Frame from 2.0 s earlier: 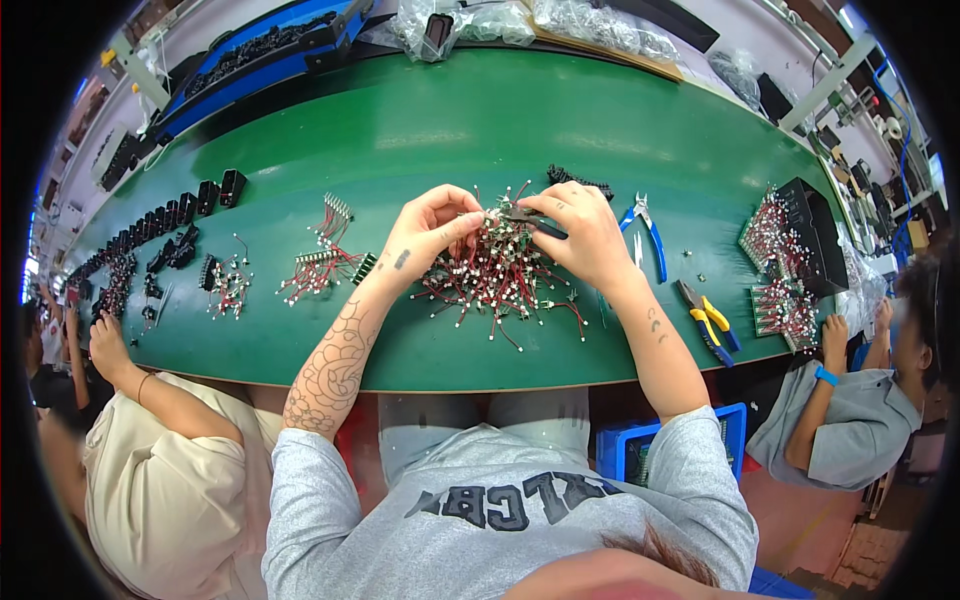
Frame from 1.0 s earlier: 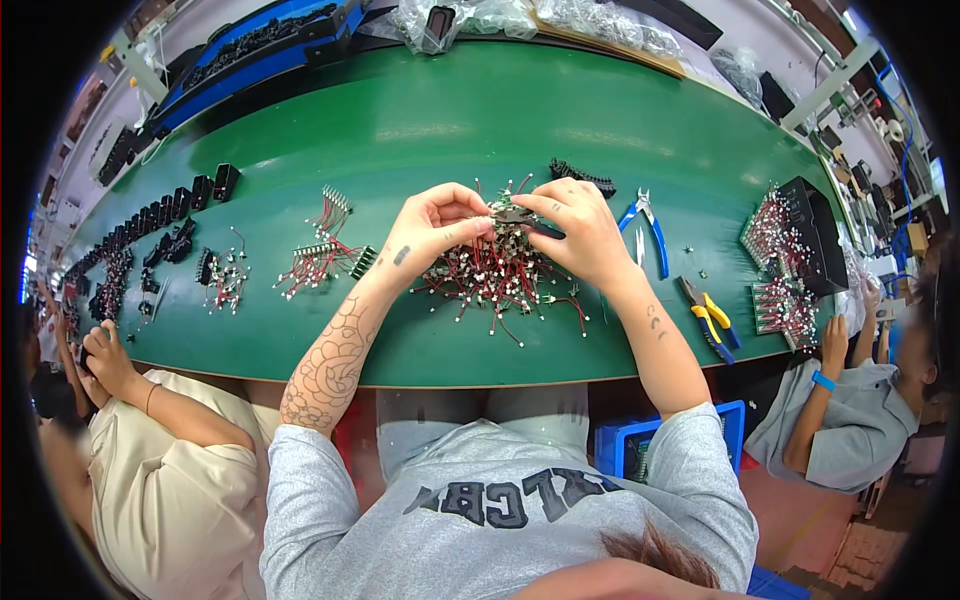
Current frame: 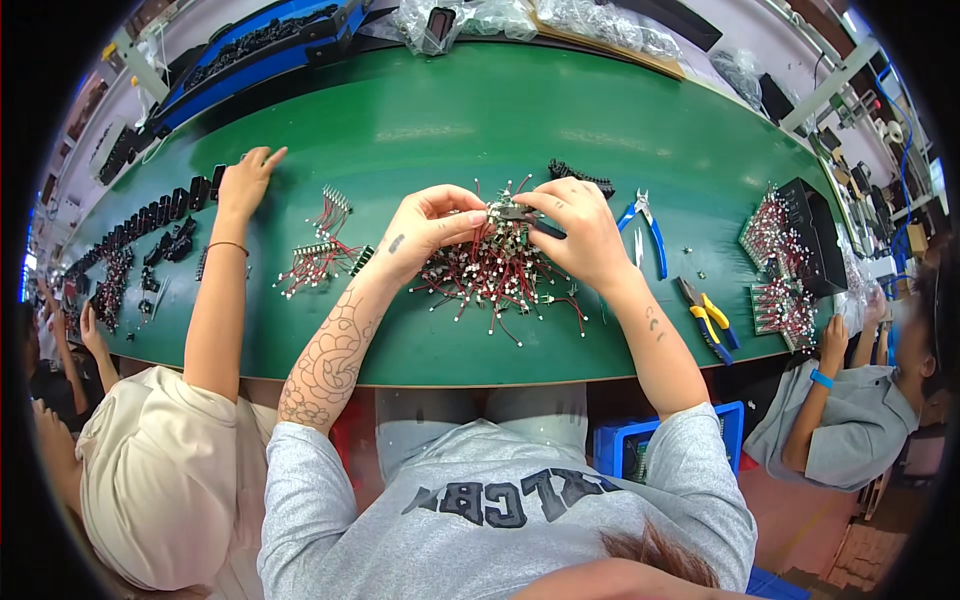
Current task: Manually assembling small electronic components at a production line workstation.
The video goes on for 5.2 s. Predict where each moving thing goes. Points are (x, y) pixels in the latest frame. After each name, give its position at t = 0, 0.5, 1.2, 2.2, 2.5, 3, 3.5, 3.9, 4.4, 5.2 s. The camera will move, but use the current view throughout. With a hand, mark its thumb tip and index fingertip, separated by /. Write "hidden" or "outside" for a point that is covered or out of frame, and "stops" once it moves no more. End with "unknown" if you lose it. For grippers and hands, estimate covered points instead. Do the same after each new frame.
black-handled pliers: (537, 220) (530, 219) (531, 226) (528, 223) (529, 226) (527, 219) (546, 193) (550, 196) (538, 214) (536, 215)
circuit board strip with red wires: (334, 206) (334, 206) (334, 206) (334, 206) (334, 206) (334, 206) (344, 193) (349, 185) (476, 204) (474, 213)
left hand: (477, 218)/(480, 209) (479, 216)/(480, 207) (487, 220)/(491, 213) (483, 218)/(485, 213) (485, 219)/(488, 217) (487, 209)/(492, 210) (374, 169)/(374, 150) (351, 183)/(347, 165) (480, 219)/(478, 185) (480, 219)/(489, 193)
right hand: (537, 227)/(522, 199) (537, 227)/(525, 199) (535, 235)/(524, 212) (533, 231)/(521, 210) (532, 237)/(520, 217) (527, 233)/(520, 220) (546, 205)/(537, 180) (546, 203)/(536, 179) (536, 224)/(522, 198) (535, 226)/(524, 203)

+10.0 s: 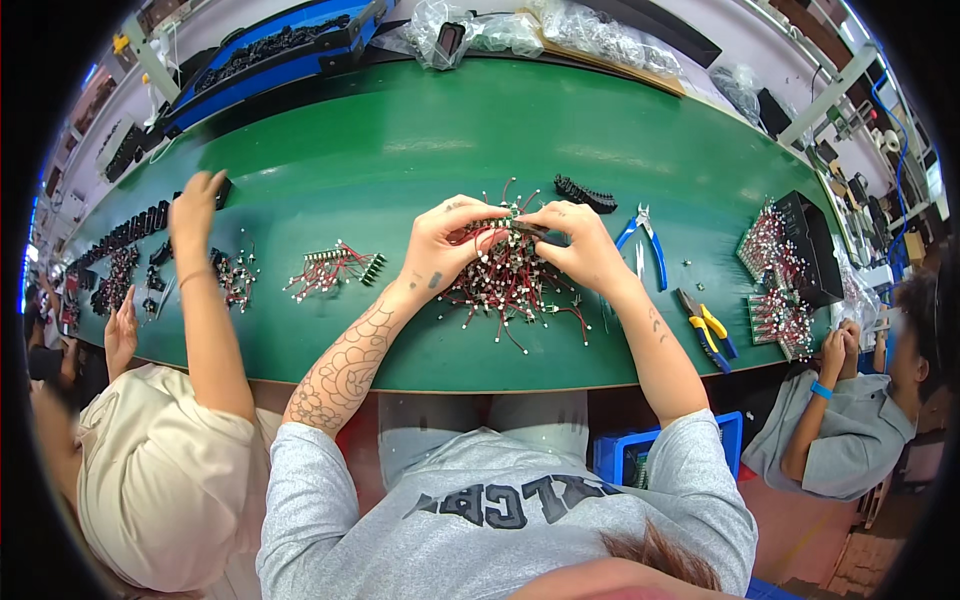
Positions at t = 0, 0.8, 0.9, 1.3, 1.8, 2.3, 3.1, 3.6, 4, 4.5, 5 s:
black-handled pliers: (542, 231) (541, 228) (541, 229) (535, 231) (557, 217) (538, 230) (538, 234) (549, 229) (541, 232) stops
right hand: (545, 244)/(524, 221) (538, 241)/(520, 215) (538, 241)/(521, 214) (530, 243)/(517, 218) (558, 221)/(548, 198) (541, 240)/(529, 220) (534, 245)/(525, 224) (550, 233)/(538, 213) (539, 242)/(526, 222) (538, 241)/(527, 221) (534, 246)/(527, 229)

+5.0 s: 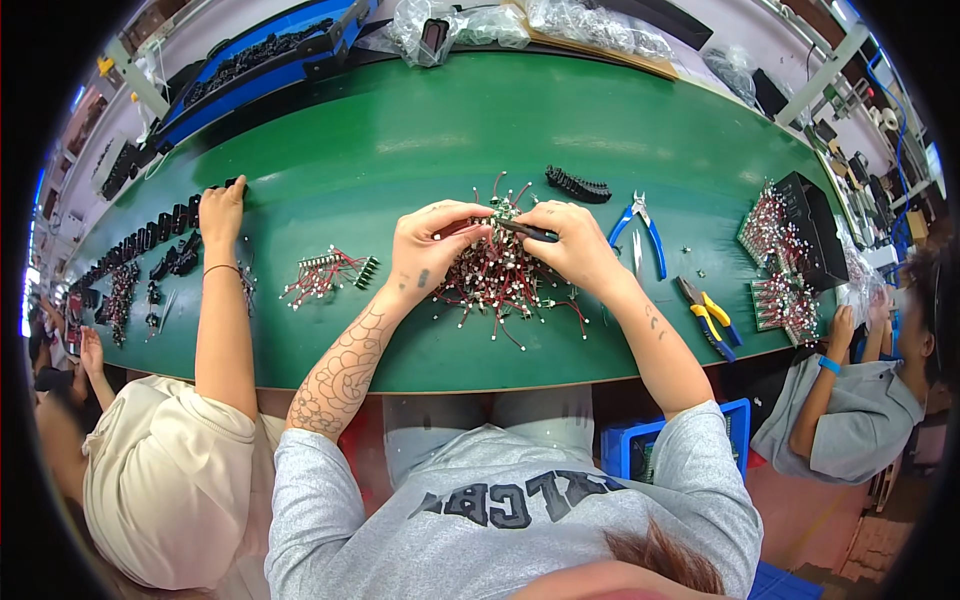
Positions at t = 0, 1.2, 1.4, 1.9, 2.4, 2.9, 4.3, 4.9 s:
right hand: (528, 241)/(519, 224) (542, 230)/(529, 205) (544, 228)/(532, 202) (536, 242)/(520, 221) stops

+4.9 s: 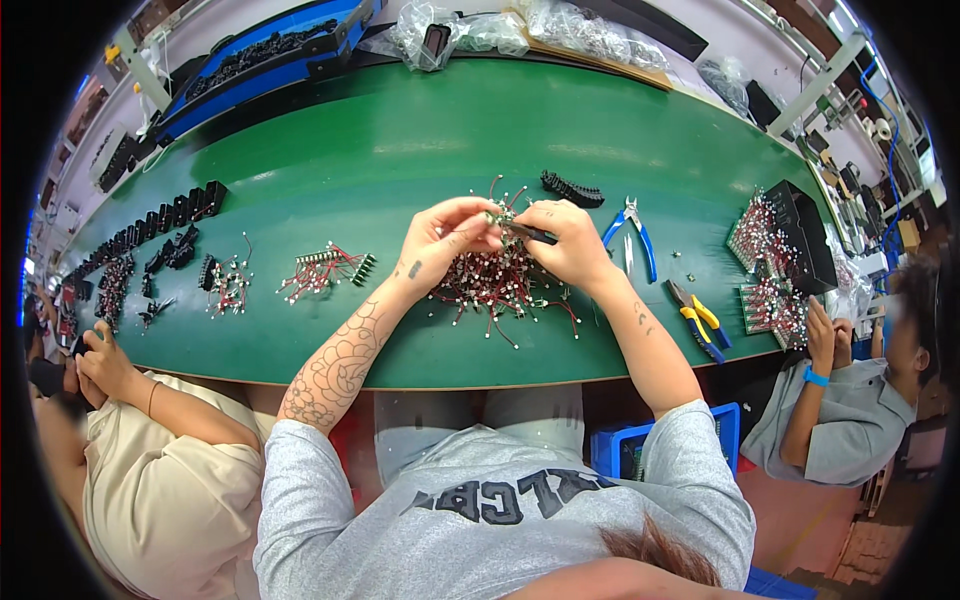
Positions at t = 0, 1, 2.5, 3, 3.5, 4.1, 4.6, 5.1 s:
black-handled pliers: (530, 231) (528, 227) (536, 224) (535, 224) (530, 224) (532, 234) (503, 224) (500, 232)
circuit board strip with red wires: (492, 219) (496, 225) (497, 222) (500, 223) (497, 223) (505, 224) (474, 209) hidden
left hand: (477, 217)/(488, 202) (489, 239)/(498, 218) (491, 239)/(502, 211) (490, 236)/(502, 210) (488, 234)/(502, 209) (491, 238)/(498, 214) (457, 232)/(476, 207) (370, 190)/(364, 168)
right hand: (530, 241)/(518, 228) (510, 234)/(509, 222) (509, 236)/(509, 230) (509, 233)/(513, 224) (507, 235)/(511, 222) (504, 240)/(514, 218) (505, 233)/(504, 210) (499, 240)/(496, 216)

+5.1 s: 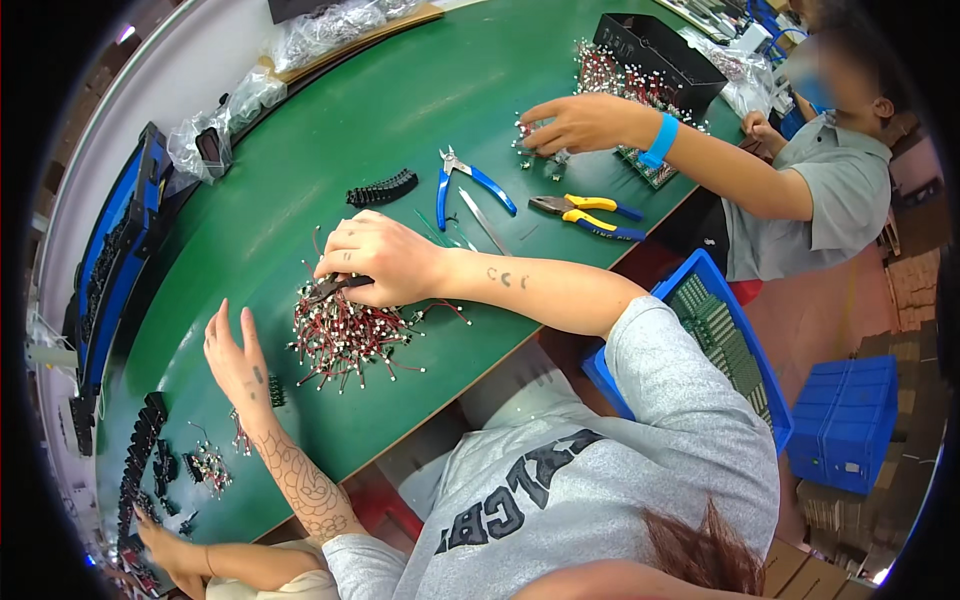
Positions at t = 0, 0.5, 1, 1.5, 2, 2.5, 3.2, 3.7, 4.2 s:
black-handled pliers: (342, 282) hidden hidden hidden (339, 212) (345, 213) (326, 226) (336, 225) (368, 197)
small bunch of red-wired components: (540, 147) (540, 147) (534, 129) (480, 79) (268, 280) (301, 296) hidden hidden hidden
left hand: (238, 321)/(223, 307) (407, 180)/(419, 135) (542, 150)/(549, 123) (491, 67)/(491, 68) (290, 273)/(280, 251) (304, 300)/(288, 258) (304, 287)/(288, 253) (545, 169)/(539, 156) (538, 115)/(538, 112)
right hand: (348, 288)/(326, 274) (348, 262)/(333, 244) (322, 272)/(316, 257) (332, 275)/(327, 262) (350, 214)/(335, 201) (352, 214)/(338, 205) (342, 228)/(330, 214) (345, 230)/(336, 213) (371, 216)/(355, 199)

